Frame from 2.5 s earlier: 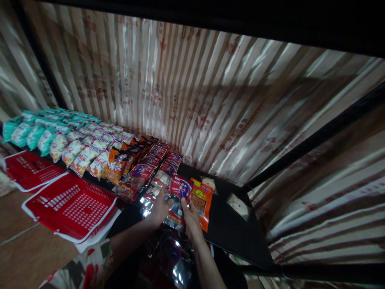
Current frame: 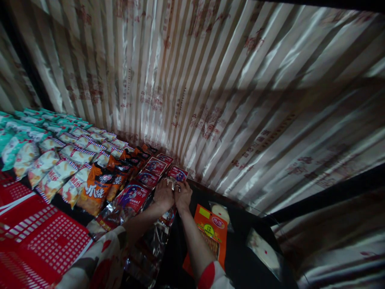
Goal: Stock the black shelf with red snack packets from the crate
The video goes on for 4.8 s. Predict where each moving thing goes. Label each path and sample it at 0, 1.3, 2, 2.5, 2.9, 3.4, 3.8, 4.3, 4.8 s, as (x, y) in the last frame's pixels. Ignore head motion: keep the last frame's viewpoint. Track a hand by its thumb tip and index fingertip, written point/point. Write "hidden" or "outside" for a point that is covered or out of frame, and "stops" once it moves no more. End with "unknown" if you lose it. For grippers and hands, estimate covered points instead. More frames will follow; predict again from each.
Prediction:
left hand: (171, 191)/(172, 183) (177, 199)/(178, 191) (185, 241)/(186, 230) (182, 284)/(188, 268) outside outside outside outside outside
right hand: (178, 187)/(176, 183) (184, 195)/(184, 188) (190, 230)/(185, 220) (187, 267)/(179, 251) outside/(169, 287) outside outside outside outside

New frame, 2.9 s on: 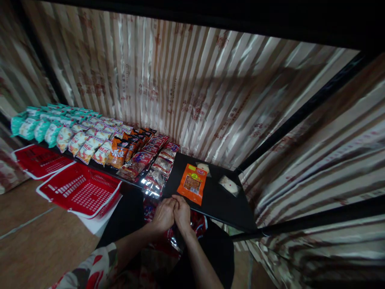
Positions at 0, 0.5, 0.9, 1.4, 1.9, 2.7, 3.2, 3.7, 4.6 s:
red and silver snack packet: hidden (169, 225) (168, 222) (168, 222) (171, 217) (176, 211) (177, 209) (175, 202) (173, 178)
left hand: (173, 209)/(177, 204) (165, 233)/(169, 229) (162, 228)/(167, 225) (162, 231)/(167, 231) (164, 222)/(165, 220) (172, 216)/(172, 217) (173, 212)/(173, 213) unknown
right hand: (177, 203)/(171, 196) (177, 220)/(174, 213) (176, 219)/(174, 213) (176, 220)/(173, 220) (180, 213)/(181, 216) (186, 202)/(185, 203) (186, 200)/(185, 202) (183, 196)/(181, 198) (178, 180)/(178, 183)

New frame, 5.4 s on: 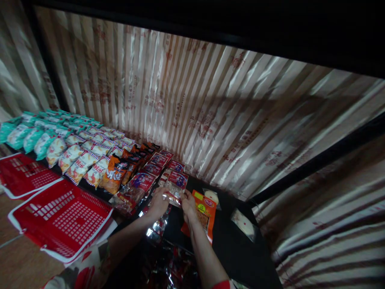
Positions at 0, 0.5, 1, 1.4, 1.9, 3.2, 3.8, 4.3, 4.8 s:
red and silver snack packet: (174, 189) (172, 177) (172, 176) (173, 174) (174, 172) (175, 168) stops
left hand: (166, 198)/(169, 190) (165, 190)/(168, 184) (166, 187)/(169, 182) (167, 183)/(171, 179) (168, 180)/(174, 178) (176, 181)/(176, 174) (176, 182)/(175, 173) (175, 183)/(173, 172) (175, 182)/(171, 172)
right hand: (180, 191)/(180, 188) (176, 183)/(177, 182) (177, 181)/(177, 178) (180, 177)/(181, 175) (180, 174)/(182, 171) (178, 173)/(179, 169) (175, 167)/(173, 164) (172, 167)/(173, 164) (172, 167)/(173, 165)

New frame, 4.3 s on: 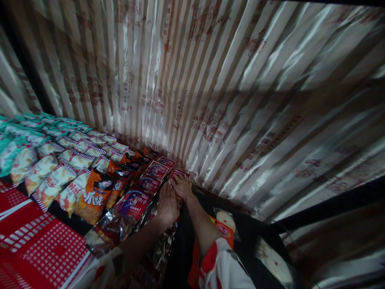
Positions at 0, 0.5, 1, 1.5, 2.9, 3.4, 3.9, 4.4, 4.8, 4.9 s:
red and silver snack packet: (177, 180) (177, 180) (177, 179) (177, 178) (178, 188) (174, 185) stops
left hand: (176, 203)/(173, 187) (176, 202)/(171, 188) (175, 203)/(170, 189) (176, 203)/(172, 188) (177, 218)/(176, 204) (172, 217)/(172, 200) (172, 214)/(172, 197) (173, 215)/(173, 199) (180, 229)/(183, 213) (181, 238)/(186, 221)
right hand: (172, 180)/(173, 175) (172, 180)/(173, 176) (171, 180)/(173, 176) (177, 179)/(179, 174) (187, 196)/(190, 191) (182, 192)/(183, 185) (183, 194)/(183, 188) (187, 195)/(188, 191) (189, 207)/(187, 201) (190, 214)/(187, 206)

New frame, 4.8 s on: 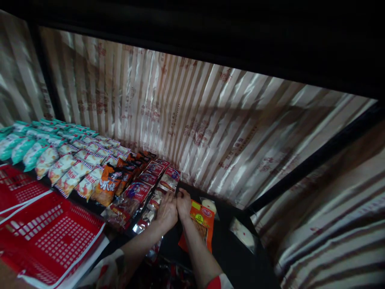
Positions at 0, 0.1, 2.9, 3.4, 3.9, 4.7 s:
left hand: (174, 207)/(177, 197) (175, 212)/(178, 202) outside unknown
right hand: (181, 193)/(179, 190) (182, 198)/(180, 193) outside outside outside outside

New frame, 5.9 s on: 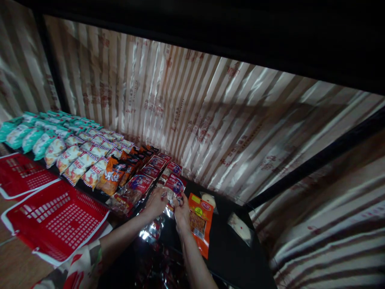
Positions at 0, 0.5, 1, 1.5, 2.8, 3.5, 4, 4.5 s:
red and silver snack packet: (172, 193) (171, 182) (172, 180) (171, 179) stops
left hand: (165, 197)/(166, 191) (164, 192)/(166, 186) (170, 180)/(174, 176) (173, 179)/(175, 176) (175, 185)/(173, 173) (176, 187)/(174, 174) (176, 187)/(174, 175) (173, 185)/(174, 177)
right hand: (175, 197)/(181, 191) (174, 186)/(179, 181) (173, 184)/(177, 179) (172, 184)/(175, 178) (169, 170)/(164, 173) (169, 170)/(167, 172) (169, 170)/(167, 170) (177, 177)/(174, 176)

